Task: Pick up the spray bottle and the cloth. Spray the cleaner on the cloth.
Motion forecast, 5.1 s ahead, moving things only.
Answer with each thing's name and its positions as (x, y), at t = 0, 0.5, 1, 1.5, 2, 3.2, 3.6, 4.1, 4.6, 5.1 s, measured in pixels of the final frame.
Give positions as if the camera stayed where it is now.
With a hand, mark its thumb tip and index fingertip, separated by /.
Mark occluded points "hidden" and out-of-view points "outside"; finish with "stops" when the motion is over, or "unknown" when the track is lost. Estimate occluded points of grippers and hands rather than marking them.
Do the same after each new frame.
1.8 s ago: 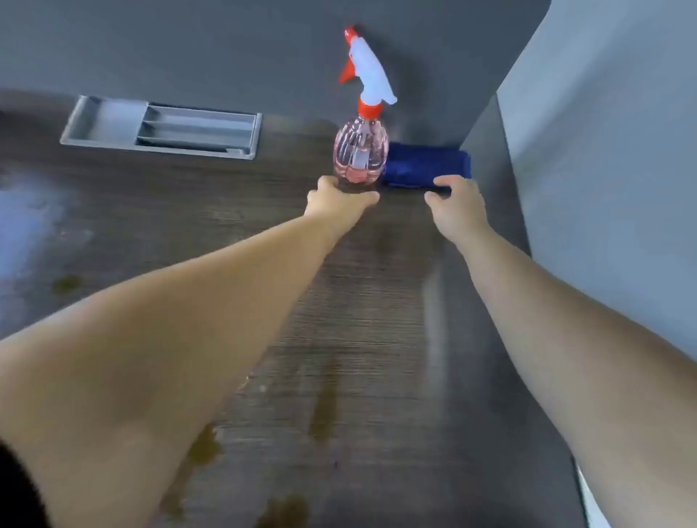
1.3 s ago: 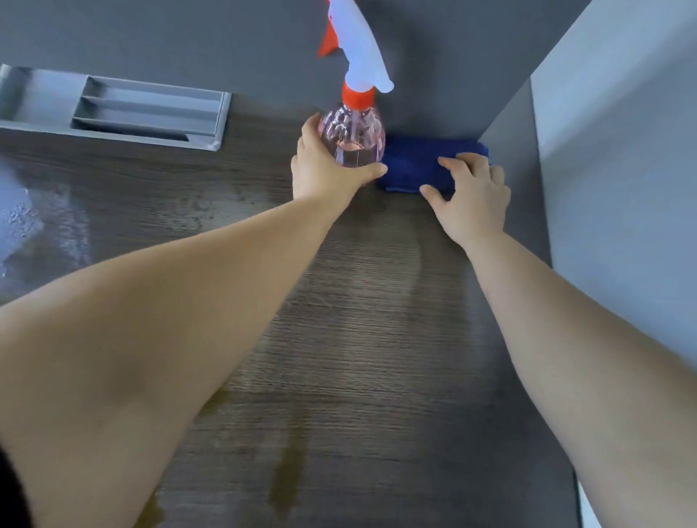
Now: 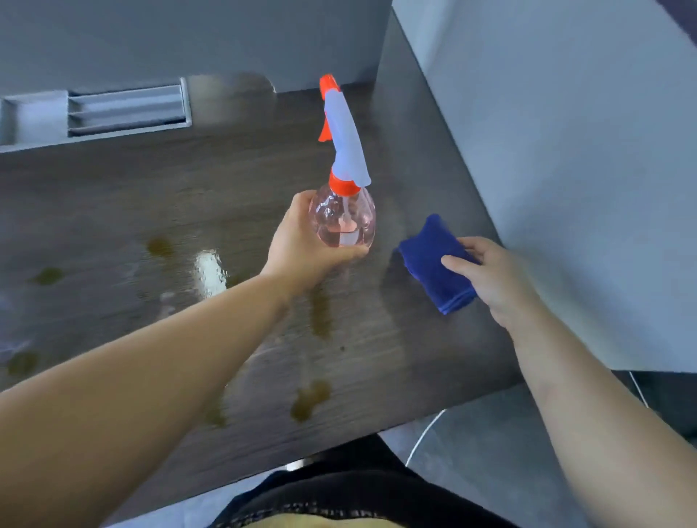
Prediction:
pink spray bottle with white and red trigger: (344, 196) (310, 311) (420, 358) (530, 446) (505, 418) (490, 368) (504, 422) (524, 456) (506, 434) (486, 417)
folded blue cloth: (439, 265) (398, 313) (413, 339) stops
left hand: (370, 251)/(331, 201) (339, 364)/(302, 301) (434, 415)/(404, 341) (413, 390)/(409, 338) (400, 395)/(399, 331) (400, 402)/(400, 333) (399, 400)/(399, 333) (400, 397)/(398, 335) (395, 396)/(401, 336) (390, 394)/(401, 338)
right hand: (443, 259)/(444, 245) (393, 357)/(409, 319) (416, 383)/(443, 265) (483, 358)/(460, 317) (441, 360)/(433, 354) (429, 324)/(421, 309) (437, 370)/(427, 355) (455, 388)/(460, 389) (444, 370)/(434, 352) (422, 359)/(416, 346)

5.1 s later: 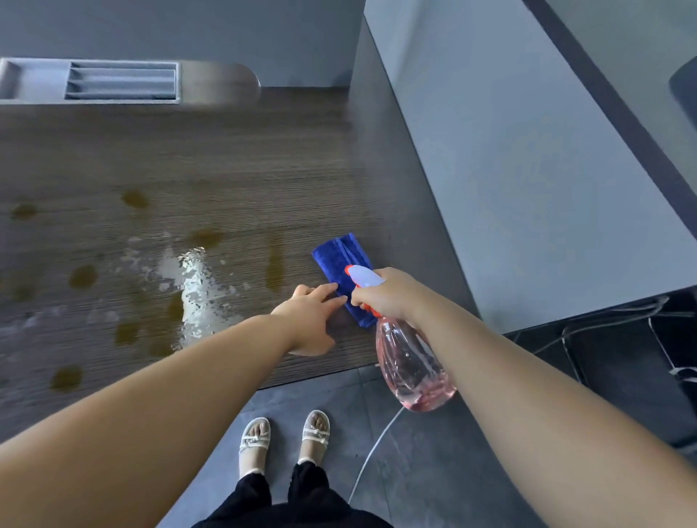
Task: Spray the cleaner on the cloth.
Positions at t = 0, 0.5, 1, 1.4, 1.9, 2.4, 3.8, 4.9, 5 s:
pink spray bottle with white and red trigger: (403, 339) (428, 358) (399, 322) (428, 322) (435, 374) (436, 352) (443, 358) (354, 113) (353, 116)
folded blue cloth: (345, 277) (345, 277) (345, 277) (345, 277) (345, 277) (345, 277) (360, 275) (300, 103) (303, 102)
left hand: (331, 336)/(347, 292) (324, 337)/(353, 302) (326, 340)/(351, 301) (329, 339)/(352, 302) (329, 340)/(352, 302) (331, 343)/(353, 303) (335, 257)/(326, 245) (299, 140)/(293, 135) (300, 138)/(294, 134)
right hand: (358, 297)/(355, 290) (378, 319)/(385, 318) (345, 281)/(343, 271) (382, 286)/(385, 288) (382, 334)/(388, 336) (390, 312)/(388, 310) (390, 313)/(385, 305) (333, 71)/(354, 64) (326, 104)/(361, 90)

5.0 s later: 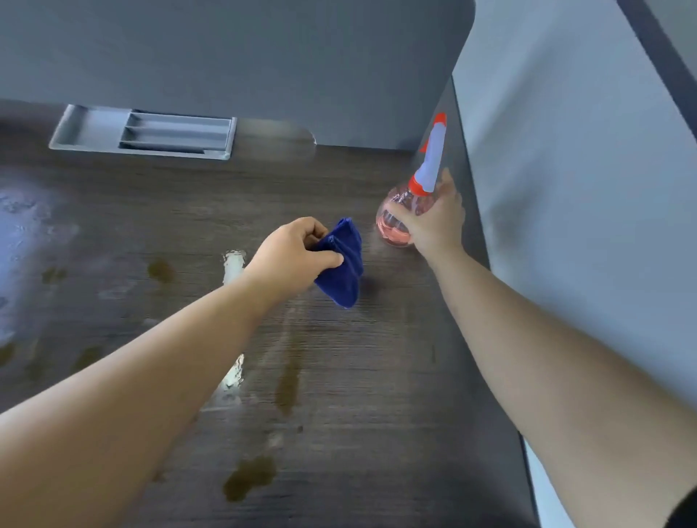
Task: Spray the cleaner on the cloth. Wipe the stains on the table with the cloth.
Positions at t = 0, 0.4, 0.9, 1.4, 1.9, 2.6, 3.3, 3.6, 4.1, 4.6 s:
pink spray bottle with white and red trigger: (414, 194) (412, 170) (411, 181) stops
folded blue cloth: (341, 262) (356, 254) (394, 295) (339, 338) (323, 354) (249, 435) (284, 457) (274, 492) (246, 497) (216, 444)
left hand: (340, 253)/(333, 247) (345, 251)/(338, 246) (348, 256)/(343, 241) (231, 375)/(230, 337) (228, 434)/(230, 345) (228, 434)/(230, 342) (189, 460)/(188, 399) (177, 500)/(162, 428) (160, 510)/(129, 449) (141, 505)/(125, 446)
right hand: (382, 195)/(428, 173) (393, 185)/(435, 167) (378, 274)/(391, 269) (347, 324)/(352, 303) (335, 332)/(347, 301) (290, 414)/(282, 381) (302, 408)/(320, 372) (307, 450)/(303, 409) (282, 446)/(278, 405) (256, 402)/(263, 363)

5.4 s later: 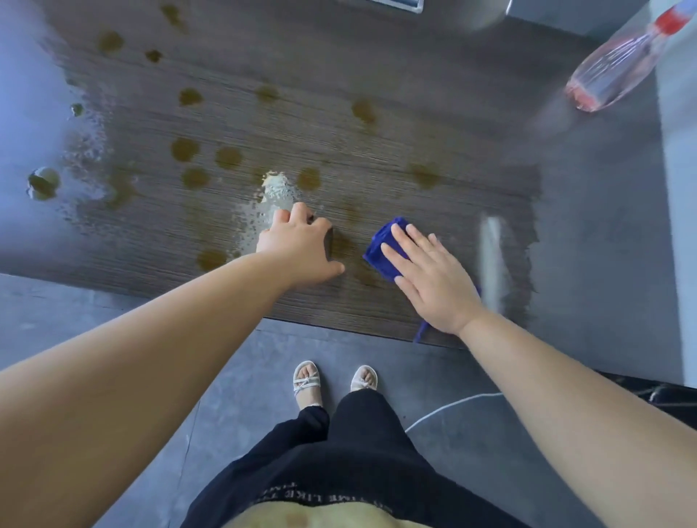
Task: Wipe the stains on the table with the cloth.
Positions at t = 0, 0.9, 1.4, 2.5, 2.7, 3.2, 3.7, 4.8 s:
folded blue cloth: (402, 259) (416, 179) (396, 180) (433, 105) (394, 88) (391, 88) (376, 67) (362, 114)
left hand: (347, 262)/(330, 219) (372, 215)/(347, 146) (370, 218)/(345, 145) (326, 161)/(302, 98) (326, 161)/(301, 100) stops
right hand: (398, 274)/(388, 245) (404, 195)/(402, 165) (393, 198)/(378, 175) (422, 113)/(422, 92) (375, 89)/(388, 61) (374, 91)/(387, 65) (359, 67)/(370, 39) (359, 130)/(350, 109)

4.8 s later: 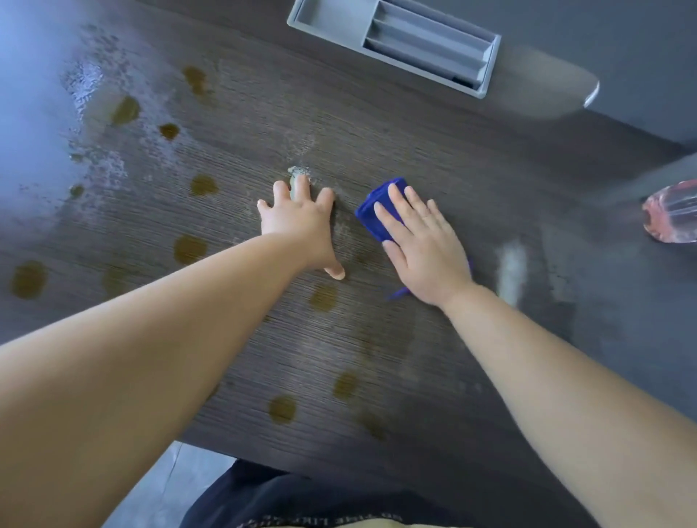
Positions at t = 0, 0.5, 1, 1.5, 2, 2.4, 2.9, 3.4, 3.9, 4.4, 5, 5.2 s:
folded blue cloth: (395, 219) (429, 274) (436, 278) (408, 250) (398, 261) (391, 329) (424, 386) (354, 371) (304, 351) (307, 324) (326, 285) (275, 333)
left hand: (346, 278)/(326, 198) (345, 271)/(328, 198) (311, 313)/(286, 253) (303, 360)/(267, 278) (303, 356)/(267, 276) (304, 357)/(267, 277) (260, 386)/(259, 338) (228, 440)/(213, 353) (235, 438)/(213, 352) (233, 437)/(211, 351) (212, 376)/(186, 311) (217, 377)/(182, 299)
right hand: (389, 239)/(382, 208) (421, 293)/(416, 259) (429, 299)/(419, 264) (396, 271)/(388, 235) (386, 281)/(377, 245) (383, 355)/(372, 316) (409, 407)/(411, 362) (338, 391)/(343, 347) (289, 371)/(290, 328) (293, 343)/(291, 303) (308, 300)/(312, 259) (257, 359)/(255, 316)

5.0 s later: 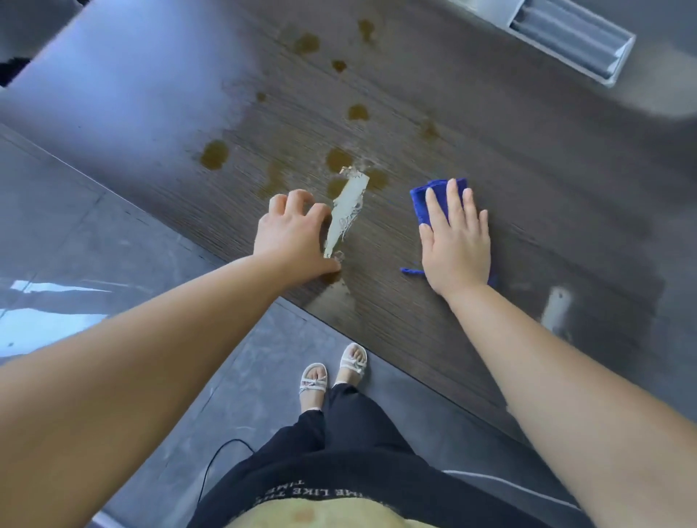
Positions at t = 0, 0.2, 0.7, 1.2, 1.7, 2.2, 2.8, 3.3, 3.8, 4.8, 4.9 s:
folded blue cloth: (444, 216) (394, 245) (413, 238) (403, 233) (363, 194) (362, 151) (368, 200) (336, 256) (342, 284) (289, 239) (317, 226)
left hand: (342, 262)/(329, 206) (343, 266)/(327, 197) (343, 265)/(325, 198) (322, 205)/(309, 159) (311, 227)/(305, 159) (312, 226)/(304, 159) (300, 212)/(296, 155) (269, 200)/(282, 173) (277, 272)/(270, 224) (235, 214)/(242, 187) (223, 199)/(221, 167)
right hand: (427, 225)/(435, 192) (377, 261)/(377, 229) (405, 258)/(389, 232) (395, 250)/(377, 230) (353, 211)/(344, 186) (350, 168)/(349, 139) (355, 217)/(351, 189) (329, 275)/(317, 247) (334, 307)/(320, 278) (278, 260)/(274, 232) (306, 245)/(302, 216)

